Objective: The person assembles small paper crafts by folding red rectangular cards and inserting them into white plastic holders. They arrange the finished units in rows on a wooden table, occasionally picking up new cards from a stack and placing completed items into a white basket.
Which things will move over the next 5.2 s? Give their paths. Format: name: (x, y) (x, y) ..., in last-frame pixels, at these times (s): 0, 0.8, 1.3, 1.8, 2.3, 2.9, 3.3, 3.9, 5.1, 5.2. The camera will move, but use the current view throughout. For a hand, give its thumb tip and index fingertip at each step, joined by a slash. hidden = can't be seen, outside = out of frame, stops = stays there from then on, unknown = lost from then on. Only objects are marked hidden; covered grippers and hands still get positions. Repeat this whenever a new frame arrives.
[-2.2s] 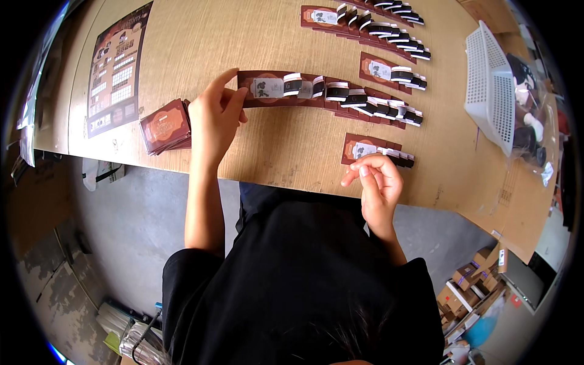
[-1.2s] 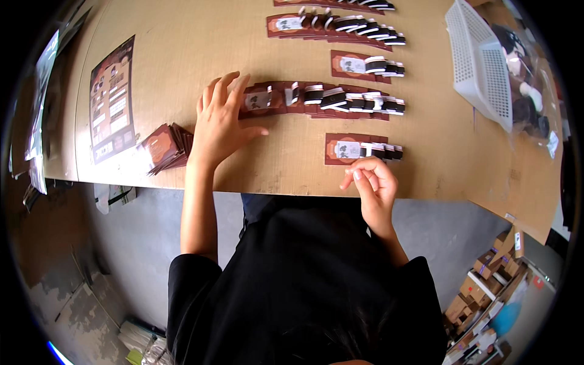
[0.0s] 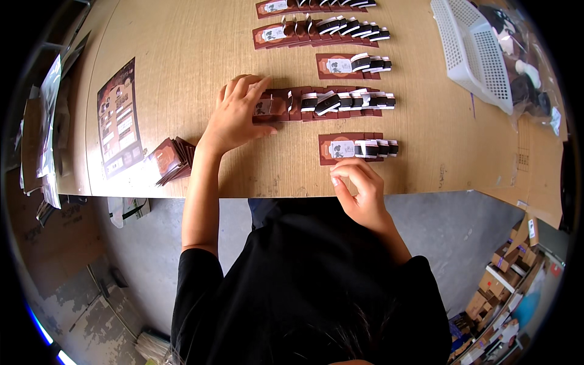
long row of overlapping peeled red cards: (328, 103) (326, 102) (324, 102) (323, 102) (323, 103) (313, 102) stops
red card with peel-off strip: (263, 107) (259, 107) (254, 106) stops
left hand: (268, 124)/(269, 79) (272, 124)/(271, 89) (264, 125)/(265, 88) (262, 125)/(260, 89) (263, 124)/(264, 90) (239, 141)/(227, 95) (201, 172)/(187, 159) (211, 187)/(197, 183) (225, 204)/(234, 204) (223, 200)/(231, 199)
right hand: (336, 177)/(337, 173) (315, 138)/(313, 122) (307, 139)/(304, 123) (310, 133)/(307, 114) (309, 137)/(306, 120) (399, 146)/(400, 131) (430, 144)/(433, 136) (429, 142)/(430, 140) (437, 158)/(437, 156) (438, 153)/(438, 151)

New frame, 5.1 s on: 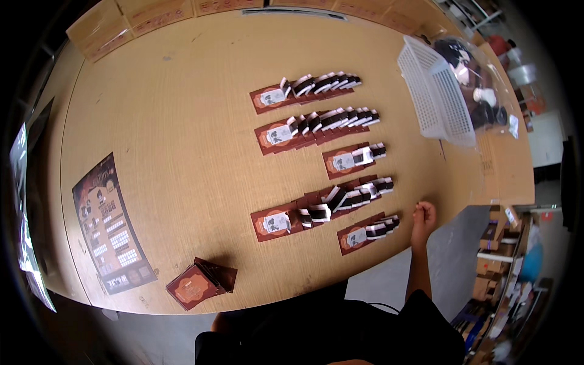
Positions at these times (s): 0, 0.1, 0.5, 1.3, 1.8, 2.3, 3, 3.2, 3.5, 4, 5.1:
red card with peel-off strip: (192, 287) (192, 287) (192, 287) (192, 287) (192, 287) (202, 275) (204, 283) (226, 286) (267, 283) (295, 283) (307, 267)
stack of unpeeled red cards: (200, 284) (200, 284) (200, 284) (200, 284) (200, 284) (207, 272) (200, 273) stops
brown printed poster sheet: (107, 228) (107, 228) (107, 228) (88, 234) stops
left hand: (224, 287)/(232, 284) (220, 283)/(228, 280) (216, 295)/(219, 292) (121, 259)/(106, 242) (111, 275)/(96, 262) (212, 286)/(183, 257) (213, 303)/(162, 274) (201, 312)/(198, 291) (263, 296)/(265, 288) (289, 302)/(289, 294) (306, 284)/(300, 280)
right hand: (420, 205)/(420, 203) (420, 200)/(420, 198) (425, 189)/(426, 185) (427, 187)/(426, 182) (433, 194)/(432, 190) (317, 267)/(315, 266) (227, 276)/(220, 254) (251, 275)/(246, 255) (279, 282)/(279, 280) (288, 294)/(302, 279) (312, 276)/(316, 273)

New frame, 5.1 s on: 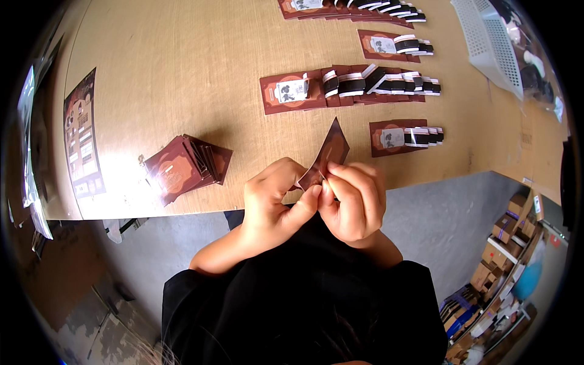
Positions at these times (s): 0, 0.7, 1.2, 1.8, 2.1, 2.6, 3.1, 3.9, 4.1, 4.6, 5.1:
long row of overlapping peeled red cards: (354, 87) (354, 87) (354, 87) (354, 87) (354, 87) (354, 87) (357, 86) (358, 85) (360, 85) (361, 84) (381, 88)
red card with peel-off strip: (324, 160) (313, 165) (310, 167) (239, 86) (275, 91) (273, 93) (270, 90) (276, 89) (277, 88) (282, 90) (310, 91)
left hand: (318, 190)/(311, 183) (304, 178)/(297, 178) (293, 177)/(289, 181) (218, 92)/(213, 104) (254, 95)/(246, 101) (248, 119)/(255, 64) (275, 114)/(275, 65) (277, 110)/(280, 70) (286, 111)/(283, 70) (288, 111)/(288, 70) (317, 111)/(318, 71)
right hand: (328, 177)/(335, 174) (348, 159)/(353, 160) (363, 149)/(364, 152) (324, 154)/(326, 145) (333, 159)/(333, 154) (385, 147)/(393, 138) (421, 105)/(423, 66) (423, 97)/(426, 68) (421, 99)/(427, 62) (403, 99)/(402, 56) (421, 102)/(423, 65)

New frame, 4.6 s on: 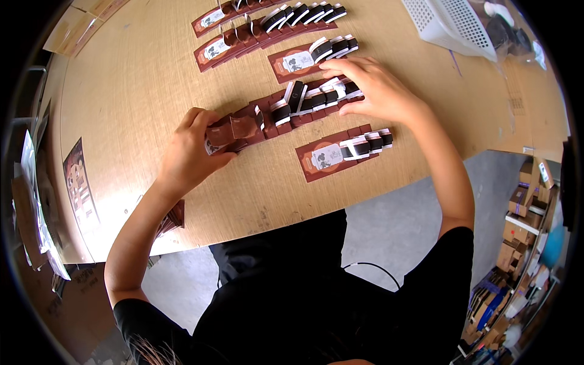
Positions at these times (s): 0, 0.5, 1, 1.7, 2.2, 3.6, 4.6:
long row of overlapping peeled red cards: (292, 108) (318, 104) (341, 102) (342, 103) (340, 101) (329, 106) (329, 106)
red card with peel-off strip: (217, 137) (241, 131) (266, 123) (265, 122) (262, 122) (258, 130) (258, 130)
short row of peeled red cards: (311, 59) (311, 59) (311, 59) (311, 59) (311, 59) (358, 59) (356, 58)
left hand: (227, 154)/(217, 118) (251, 148)/(243, 111) (276, 142)/(268, 104) (275, 140)/(264, 101) (270, 141)/(261, 100) (175, 107)/(168, 71) (243, 59)/(226, 14)
right hand: (343, 108)/(324, 65) (366, 104)/(353, 64) (392, 103)/(384, 67) (351, 106)/(343, 82) (347, 107)/(342, 84) (366, 74)/(344, 46) (314, 37)/(276, 8)

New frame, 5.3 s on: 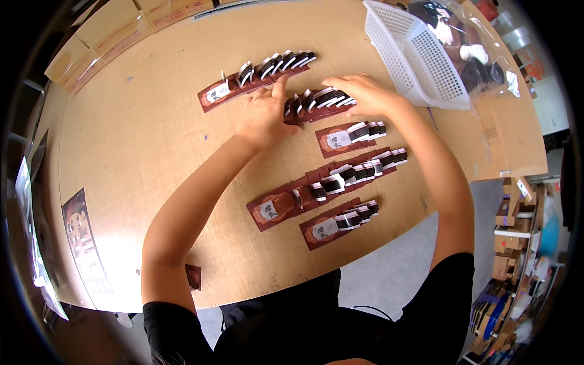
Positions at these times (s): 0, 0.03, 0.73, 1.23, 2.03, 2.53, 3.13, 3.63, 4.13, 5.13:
stack of unpeeled red cards: (187, 277) (187, 277) (187, 277) (187, 277) (187, 277) (187, 277) (187, 277) (168, 283) stops
medium row of peeled red cards: (257, 78) (257, 78) (256, 78) (289, 74) (291, 79) stops
short row of peeled red cards: (339, 222) (339, 222) (339, 222) (339, 222) (339, 222) (334, 222) (385, 202) (375, 210) (381, 206) (381, 206)
left hand: (294, 131)/(281, 77) (296, 132)/(281, 76) (231, 105)/(223, 79) (261, 95)/(256, 70) (199, 91)/(195, 47) (111, 269)/(85, 233) (127, 260)/(111, 234) (181, 301)/(141, 264) (187, 301)/(147, 268) (169, 294)/(143, 277)
right hand: (350, 112)/(325, 81) (350, 111)/(325, 81) (300, 79)/(279, 58) (327, 77)/(309, 57) (379, 161)/(367, 138) (343, 231)/(324, 220) (391, 216)/(376, 199) (352, 248)/(353, 230) (218, 281)/(202, 272) (184, 289)/(170, 277)

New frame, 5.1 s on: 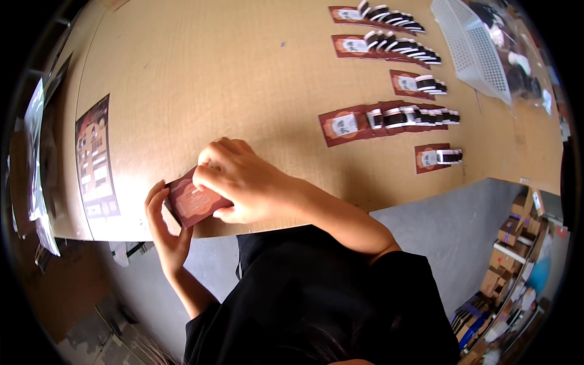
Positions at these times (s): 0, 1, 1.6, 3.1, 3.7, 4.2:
red card with peel-off strip: (195, 195) (352, 178) (343, 188) (334, 183) (332, 189) (330, 189)
stack of unpeeled red cards: (192, 203) (209, 191) stops
left hand: (192, 215)/(166, 189) (325, 189)/(336, 186) (326, 215)/(328, 206) (320, 201)/(319, 198) (315, 200)/(313, 200) (311, 197)/(312, 200)
right hand: (219, 207)/(208, 186) (341, 203)/(359, 160) (328, 207)/(344, 173) (344, 189)/(352, 198) (371, 179)/(366, 186) (369, 176)/(368, 178)

